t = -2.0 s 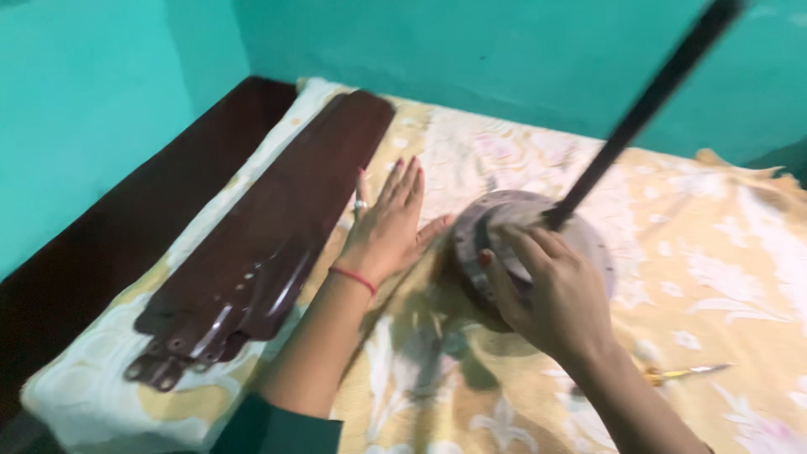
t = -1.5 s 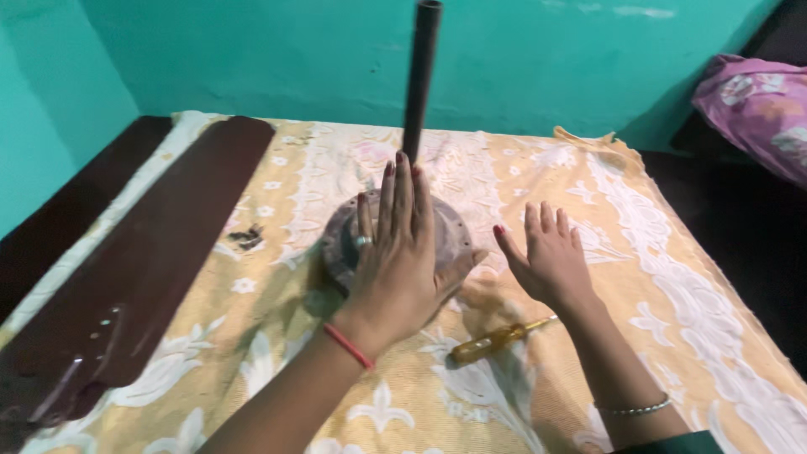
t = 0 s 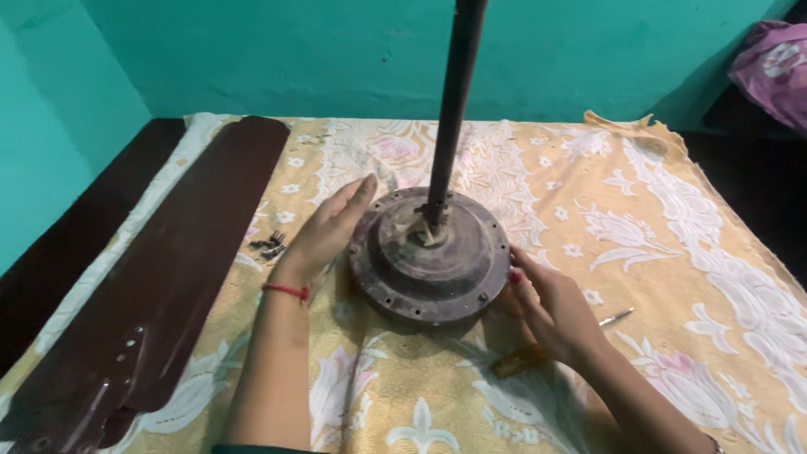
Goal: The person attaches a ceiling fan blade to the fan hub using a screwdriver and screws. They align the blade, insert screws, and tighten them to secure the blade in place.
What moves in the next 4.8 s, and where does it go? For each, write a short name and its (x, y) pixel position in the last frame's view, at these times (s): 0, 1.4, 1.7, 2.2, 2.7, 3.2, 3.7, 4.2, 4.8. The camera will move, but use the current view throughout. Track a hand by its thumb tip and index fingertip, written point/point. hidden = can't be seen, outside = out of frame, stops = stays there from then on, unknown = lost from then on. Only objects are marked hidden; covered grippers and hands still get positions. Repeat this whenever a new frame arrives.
left hand: (370, 181)/(370, 178) (348, 193)/(357, 211) (358, 187)/(374, 195) (361, 194)/(361, 233) (392, 192)/(365, 203) (376, 188)/(375, 185) (437, 207)/(410, 172) (459, 225)/(421, 176) (434, 243)/(378, 180)
right hand: (517, 276)/(510, 245) (542, 201)/(483, 220) (529, 210)/(483, 213) (533, 208)/(482, 212) (521, 217)/(475, 223) (510, 244)/(488, 229) (481, 234)/(517, 175) (461, 243)/(477, 194) (453, 254)/(478, 185)

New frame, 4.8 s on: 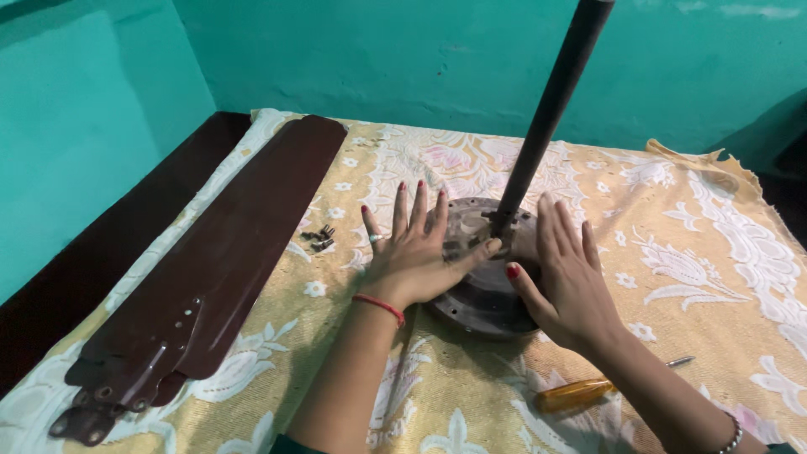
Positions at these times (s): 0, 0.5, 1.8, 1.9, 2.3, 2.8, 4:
brown fan blade: (240, 246) (240, 246) (240, 246) (240, 246) (240, 246) (242, 229) (255, 231)
left hand: (497, 255)/(441, 186) (489, 325)/(447, 208) (310, 242)/(306, 228) (311, 239)/(311, 225) (316, 247)/(320, 235) (264, 242)/(243, 219) (273, 236)/(230, 179)
right hand: (514, 268)/(547, 200) (503, 258)/(533, 203) (325, 262)/(332, 223) (312, 256)/(332, 214) (338, 251)/(326, 225) (321, 242)/(315, 210) (314, 258)/(298, 226)

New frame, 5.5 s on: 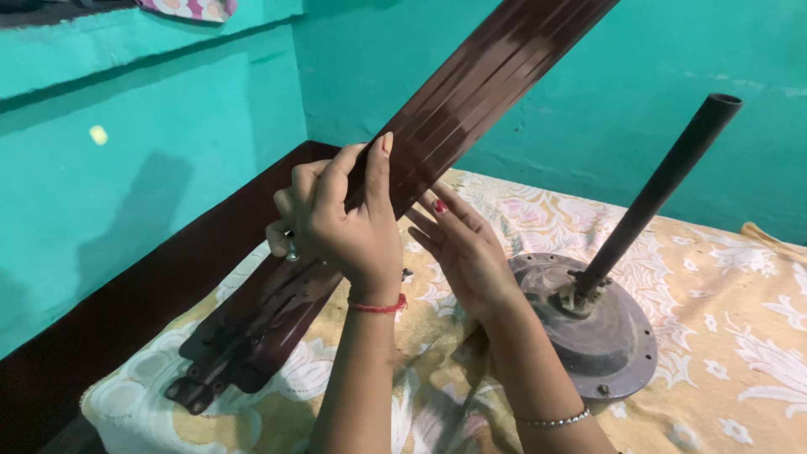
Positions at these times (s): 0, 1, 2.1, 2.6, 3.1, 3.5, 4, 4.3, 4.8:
brown fan blade: (435, 120) (787, 217) outside outside outside outside outside outside (618, 317)
left hand: (385, 139)/(364, 143) (742, 197)/(691, 182) (702, 445)/(713, 314) (686, 433)/(711, 318) (673, 426)/(673, 359) (653, 415)/(653, 362) (642, 381)/(647, 326) (637, 382)/(650, 352) (466, 266)/(457, 242)
right hand: (440, 209)/(426, 180) (702, 275)/(680, 248) outside outside (764, 419)/(784, 365) (721, 417)/(726, 365) (644, 313)/(650, 263) (658, 355)/(656, 287) (520, 380)/(526, 323)

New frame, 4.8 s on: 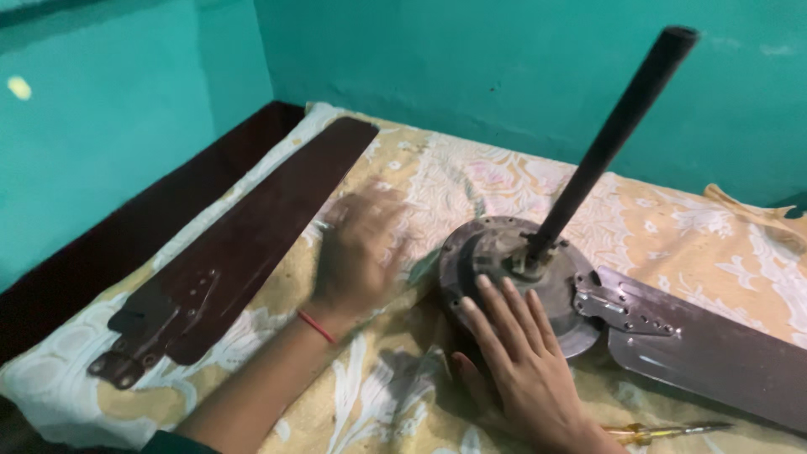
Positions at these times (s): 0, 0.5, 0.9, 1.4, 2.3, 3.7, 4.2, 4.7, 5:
brown fan blade: (706, 353) (706, 353) (706, 353) (706, 353) (706, 353) (706, 353) (706, 353) (706, 353) (760, 401)
small dark screw: hidden hidden hidden hidden (356, 244) (366, 248) (372, 255) (564, 283) (583, 285)
left hand: (410, 239)/(402, 213) (319, 238)/(326, 225) (319, 242)/(338, 221) (335, 243)/(341, 235) (344, 240)/(345, 235) (356, 256)/(358, 224) (362, 255)/(362, 246) (361, 262)/(365, 244) (405, 286)/(406, 241)
right hand: (462, 358)/(469, 299) (374, 295)/(369, 267) (366, 266)/(357, 234) (361, 251)/(357, 234) (366, 247)/(368, 238) (372, 251)/(368, 242) (372, 260)/(376, 248) (572, 292)/(576, 274) (596, 294)/(597, 283)

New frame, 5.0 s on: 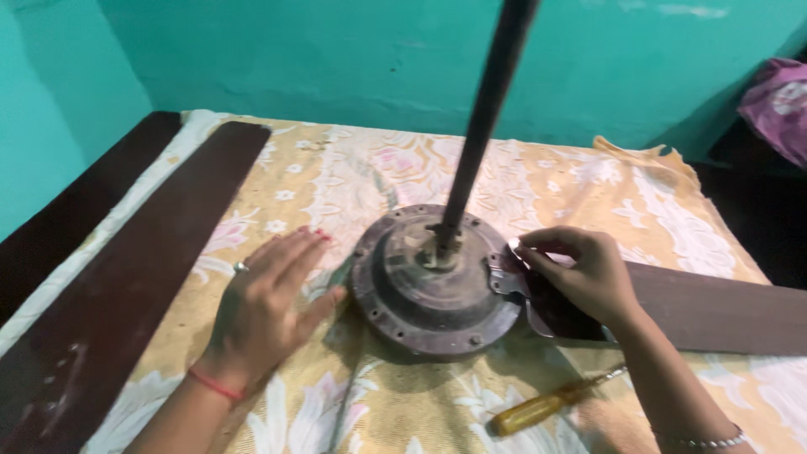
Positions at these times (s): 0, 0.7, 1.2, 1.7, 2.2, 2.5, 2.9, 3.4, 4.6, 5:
brown fan blade: (675, 309) (713, 309) (720, 302) (764, 297) (759, 309) (754, 320) (766, 325) (752, 327) (737, 321) (739, 326)
small dark screw: (514, 246) (578, 231) (600, 222) (628, 215) (610, 221) (589, 241) (594, 250) (596, 247) (583, 250) (581, 246)
left hand: (336, 294)/(327, 245) (443, 323)/(430, 287) (538, 248)/(524, 231) (568, 334)/(565, 314) (555, 318)/(546, 297) (543, 323)/(548, 295) (547, 314)/(546, 288) (583, 328)/(574, 284) (587, 324)/(577, 281) (605, 353)/(582, 354)
right hand: (528, 253)/(526, 241) (580, 237)/(586, 227) (598, 228)/(607, 222) (631, 218)/(642, 218) (610, 223)/(620, 220) (589, 245)/(597, 241) (597, 251)/(603, 246) (598, 248)/(607, 242) (587, 254)/(593, 247) (585, 250)/(591, 244)

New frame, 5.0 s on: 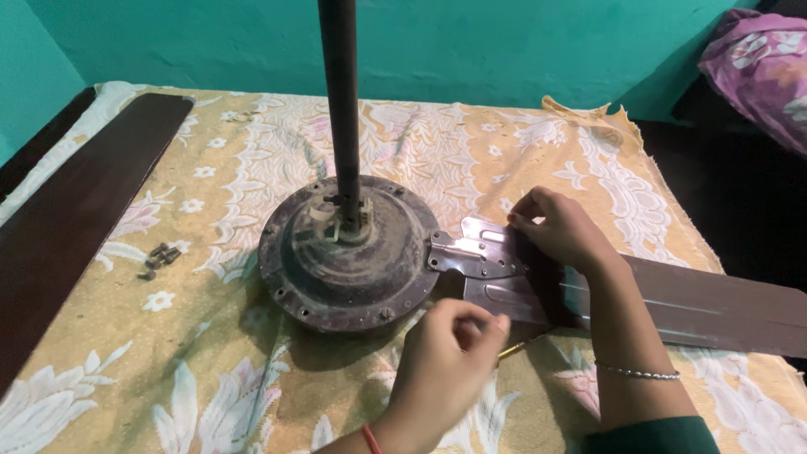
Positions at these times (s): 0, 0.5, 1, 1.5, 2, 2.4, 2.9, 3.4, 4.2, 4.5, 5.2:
brown fan blade: (637, 296) (629, 292) (616, 271) (604, 272) stops
small dark screw: (511, 217) (511, 216) (491, 174) (503, 177) (497, 178) (490, 179) (480, 188) (457, 208) (435, 222) stops
left hand: (504, 328)/(487, 329) (480, 279)/(498, 285) (482, 270)/(508, 276) (480, 269)/(511, 280) (479, 270)/(509, 286) (480, 271)/(516, 283) (478, 271)/(494, 274) (482, 272)/(515, 283) (482, 275)/(509, 280) (482, 273)/(503, 276) (480, 272)/(502, 275)
right hand: (513, 221)/(521, 214) (513, 219)/(519, 216) (502, 189)/(497, 170) (508, 183)/(509, 165) (504, 186)/(506, 168) (497, 189)/(498, 172) (490, 200)/(486, 182) (464, 215)/(462, 199) (443, 228)/(439, 214) (444, 228)/(436, 216) (448, 234)/(442, 219)

